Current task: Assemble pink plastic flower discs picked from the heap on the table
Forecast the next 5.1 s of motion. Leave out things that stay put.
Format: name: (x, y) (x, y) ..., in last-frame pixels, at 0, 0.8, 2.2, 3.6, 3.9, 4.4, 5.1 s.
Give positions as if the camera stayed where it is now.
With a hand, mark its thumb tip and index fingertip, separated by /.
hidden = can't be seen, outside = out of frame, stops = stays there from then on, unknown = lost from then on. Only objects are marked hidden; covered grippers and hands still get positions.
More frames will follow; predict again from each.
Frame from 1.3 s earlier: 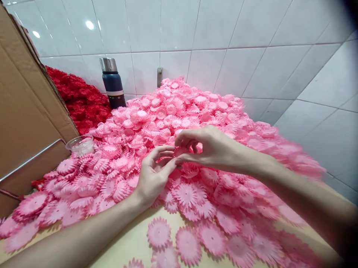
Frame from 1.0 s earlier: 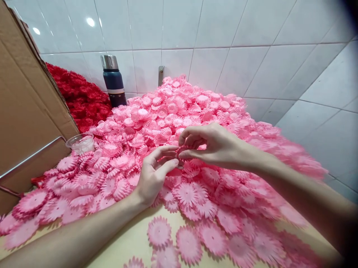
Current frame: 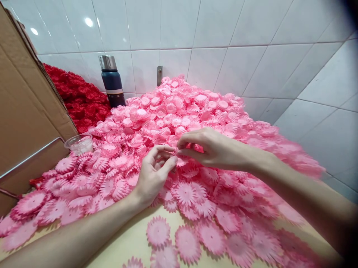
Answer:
left hand: (178, 157)/(175, 151) (179, 157)/(176, 154) (173, 152)/(175, 152) (174, 152)/(172, 149) (176, 155)/(175, 145) (180, 159)/(178, 148) (180, 161)/(177, 153)
right hand: (179, 154)/(182, 158) (182, 160)/(187, 156) (179, 154)/(180, 155) (177, 157)/(173, 149) (176, 154)/(177, 148) (177, 152)/(167, 146) (180, 159)/(172, 149)

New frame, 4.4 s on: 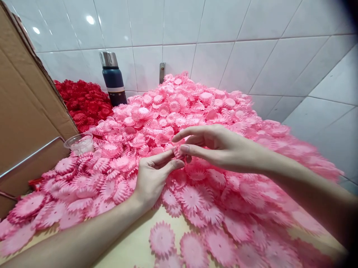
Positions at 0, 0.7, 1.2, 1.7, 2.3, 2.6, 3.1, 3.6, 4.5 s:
left hand: (185, 160)/(183, 148) (186, 162)/(181, 154) (187, 163)/(182, 154) (188, 163)/(182, 146) (186, 162)/(179, 144) (188, 164)/(181, 143) (188, 165)/(182, 143) (190, 164)/(184, 148) (181, 155)/(180, 158)
right hand: (182, 153)/(171, 146) (186, 161)/(176, 149) (189, 161)/(187, 154) (187, 162)/(187, 153) (186, 160)/(189, 150) (186, 159)/(187, 149) (186, 158)/(187, 149) (188, 159)/(192, 151) (190, 156)/(194, 152)

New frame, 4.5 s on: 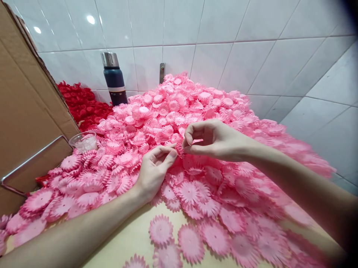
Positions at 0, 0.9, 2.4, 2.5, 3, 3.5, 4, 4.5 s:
left hand: (180, 152)/(178, 155) (179, 154)/(179, 154) (182, 155)/(181, 159) (182, 155)/(182, 158) (177, 153)/(177, 155) (175, 149)/(180, 157) (177, 156)/(177, 162) (179, 157)/(181, 163)
right hand: (188, 153)/(191, 149) (184, 154)/(182, 157) (183, 156)/(183, 157) (183, 155)/(183, 157) (187, 139)/(191, 142) (183, 150)/(181, 154) (186, 140)/(188, 144) (183, 153)/(184, 155)

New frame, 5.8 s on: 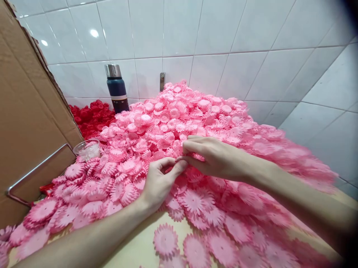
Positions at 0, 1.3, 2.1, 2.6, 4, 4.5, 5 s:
small pink plastic flower of layered discs: (181, 159) (173, 161) (188, 167) (182, 166) (206, 178) (190, 167) (188, 153)
left hand: (187, 161)/(186, 171) (182, 159)/(174, 153) (196, 173)/(197, 170) (188, 164)/(186, 164) (203, 180)/(201, 180) (195, 170)/(191, 171) (187, 160)/(187, 164)
right hand: (183, 158)/(195, 162) (188, 144)/(188, 136) (189, 175)/(189, 161) (228, 128)/(216, 142) (204, 185)/(205, 172) (185, 165)/(185, 155) (188, 170)/(201, 171)

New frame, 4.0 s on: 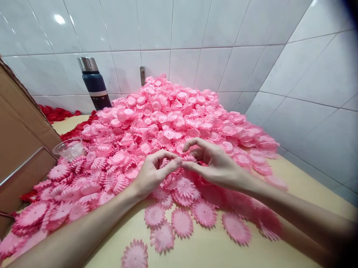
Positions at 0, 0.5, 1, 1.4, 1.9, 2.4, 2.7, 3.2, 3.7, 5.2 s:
small pink plastic flower of layered discs: (185, 159) (171, 152) (169, 141) (168, 147) (167, 150) (169, 147) (171, 147) (170, 150) (169, 149) (173, 150)
left hand: (182, 161)/(181, 162) (175, 153)/(173, 156) (169, 147)/(169, 151) (169, 149)/(168, 152) (167, 149)/(164, 155) (168, 147)/(168, 152) (170, 149)/(169, 151) (172, 149)/(173, 154) (169, 150)/(168, 157) (175, 151)/(174, 155)
right hand: (183, 165)/(183, 155) (166, 150)/(167, 143) (170, 154)/(181, 155) (171, 158)/(182, 159) (177, 166)/(195, 170) (174, 136)/(184, 143) (173, 148)/(173, 145) (170, 145)/(173, 142) (168, 158)/(167, 146) (173, 151)/(176, 142)

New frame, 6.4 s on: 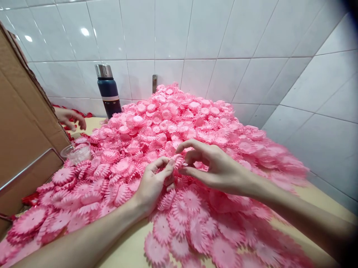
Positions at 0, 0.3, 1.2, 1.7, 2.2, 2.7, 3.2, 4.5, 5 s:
left hand: (178, 162)/(173, 169) (177, 163)/(173, 169) (182, 165)/(180, 166) (180, 163)/(178, 172) (186, 169)/(182, 170) (180, 164)/(176, 169) (171, 158)/(168, 164) (179, 163)/(176, 167) (175, 161)/(177, 173)
right hand: (182, 169)/(177, 158) (191, 191)/(181, 179) (182, 165)/(184, 153) (183, 172)/(182, 155) (181, 160)/(183, 157) (178, 182)/(180, 169) (193, 192)/(193, 192) (178, 168)/(174, 148) (176, 165)/(178, 157)

